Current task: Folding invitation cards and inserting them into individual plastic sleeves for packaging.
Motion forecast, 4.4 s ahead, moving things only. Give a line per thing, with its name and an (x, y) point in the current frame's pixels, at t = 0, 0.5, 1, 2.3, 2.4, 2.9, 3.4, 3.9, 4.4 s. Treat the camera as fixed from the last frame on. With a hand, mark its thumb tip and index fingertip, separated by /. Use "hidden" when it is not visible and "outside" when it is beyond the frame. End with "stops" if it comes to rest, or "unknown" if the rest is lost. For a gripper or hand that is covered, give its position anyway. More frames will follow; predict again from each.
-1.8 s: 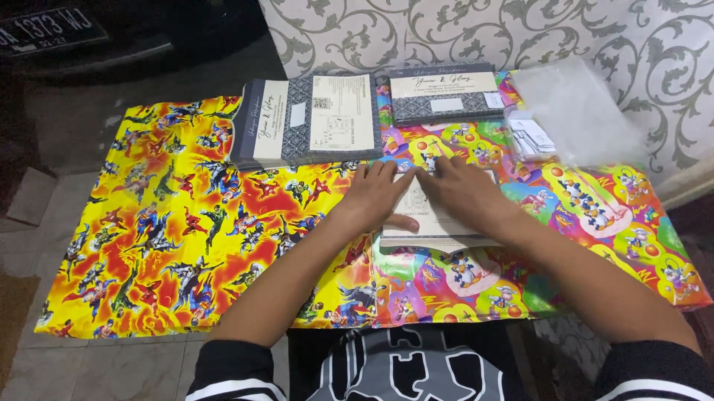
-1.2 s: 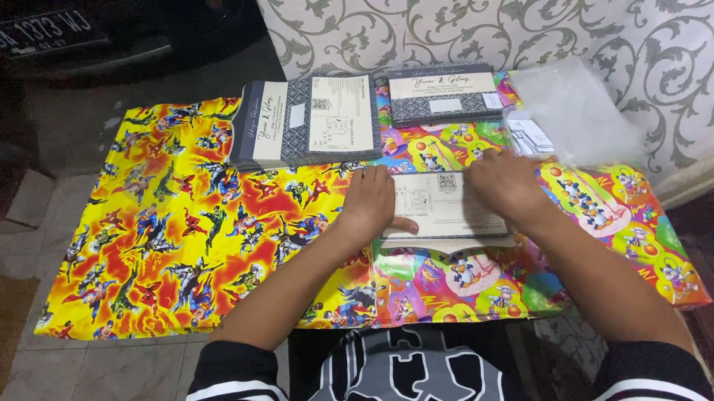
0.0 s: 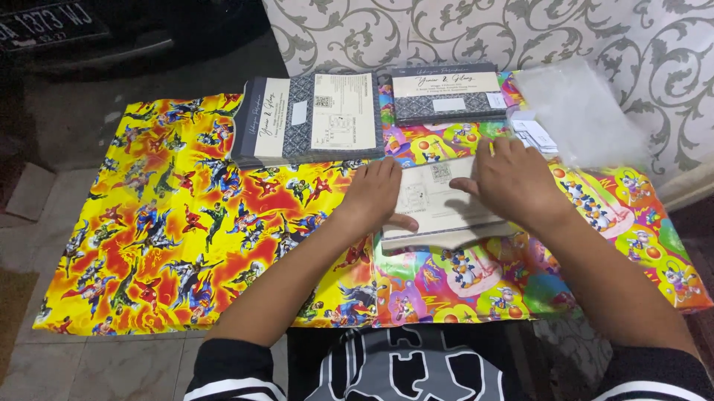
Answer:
navy and cream invitation card: (446, 204) (440, 198) (420, 184) stops
left hand: (416, 229)/(394, 169) (418, 217)/(407, 187) (423, 229)/(396, 192) (441, 227)/(431, 190) (441, 226)/(431, 190) stops
right hand: (456, 177)/(487, 147) (438, 239)/(421, 203) (442, 208)/(437, 170) (458, 194)/(455, 183) (458, 193)/(455, 178) (472, 167)/(476, 140) (453, 222)/(448, 215) (466, 172)/(463, 159) (453, 229)/(448, 206)

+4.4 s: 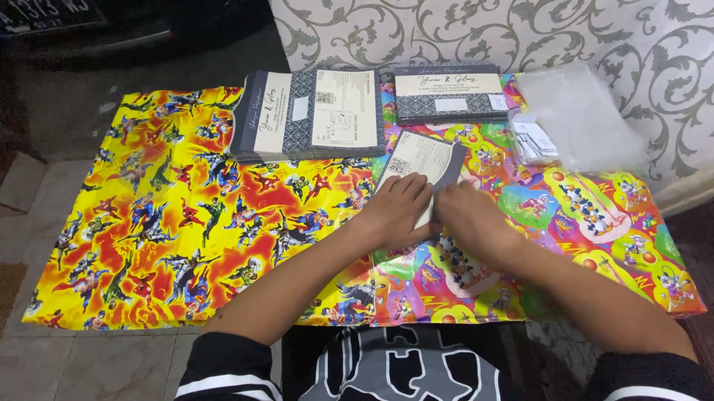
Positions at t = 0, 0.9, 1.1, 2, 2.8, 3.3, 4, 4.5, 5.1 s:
left hand: (437, 223)/(430, 188) (442, 224)/(430, 190) (435, 224)/(430, 187) (442, 225)/(430, 189) (441, 224)/(428, 190) (436, 225)/(432, 186) (440, 225)/(430, 188) (441, 225)/(430, 188) (449, 235)/(428, 191)
right hand: (453, 229)/(448, 207) (464, 187)/(469, 155) (444, 231)/(442, 216) (458, 191)/(458, 173) (464, 193)/(465, 166) (448, 220)/(447, 205) (454, 207)/(455, 197) (454, 177)/(458, 174) (466, 183)/(469, 147)

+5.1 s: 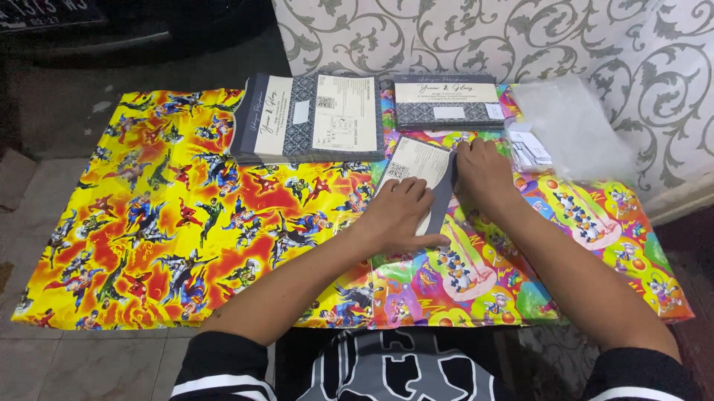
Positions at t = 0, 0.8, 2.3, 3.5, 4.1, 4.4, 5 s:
navy and cream invitation card: (416, 192) (417, 192) (459, 239) stops
left hand: (448, 239)/(427, 196) (441, 238)/(431, 197) (428, 234)/(416, 196) (429, 230)/(413, 185) stops
right hand: (463, 190)/(467, 154) (449, 210)/(445, 206) (426, 207)/(424, 205) (431, 182)/(426, 175) (422, 217)/(419, 209) (425, 212)/(420, 201) (428, 188)/(425, 174)

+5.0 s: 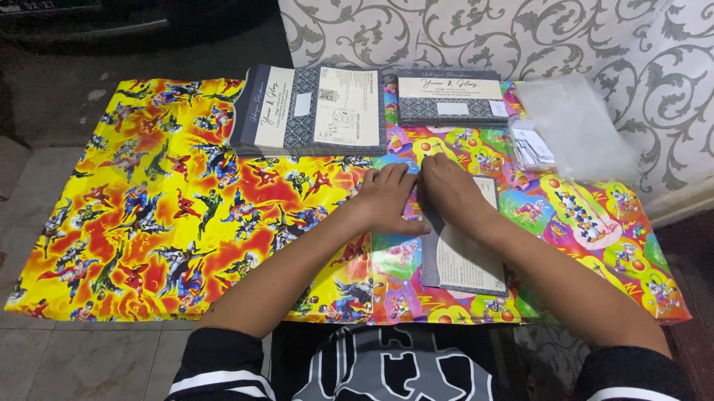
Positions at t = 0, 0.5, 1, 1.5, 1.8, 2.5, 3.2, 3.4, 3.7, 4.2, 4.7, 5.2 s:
navy and cream invitation card: (462, 233) (462, 231) (450, 191) (435, 174) (447, 209) (457, 214) (457, 213) (445, 208) (428, 203) stops
left hand: (431, 227)/(415, 179) (430, 226)/(414, 180) (428, 183)/(416, 167) (430, 213)/(440, 168) (441, 258)/(451, 219) (463, 265)/(458, 237) (461, 257)/(466, 222) (463, 254)/(455, 218) (459, 250)/(441, 214) (457, 251)/(440, 216) (459, 249)/(440, 214) (450, 252)/(440, 212)
right hand: (430, 184)/(427, 170) (424, 173)/(430, 169) (465, 128)/(482, 115) (479, 123)/(472, 134) (449, 166)/(448, 160) (430, 194)/(425, 184) (421, 153)/(426, 154) (437, 150)/(439, 150) (461, 191)/(456, 182) (469, 173)/(461, 162) (471, 179)/(462, 165) (467, 218)/(467, 209)

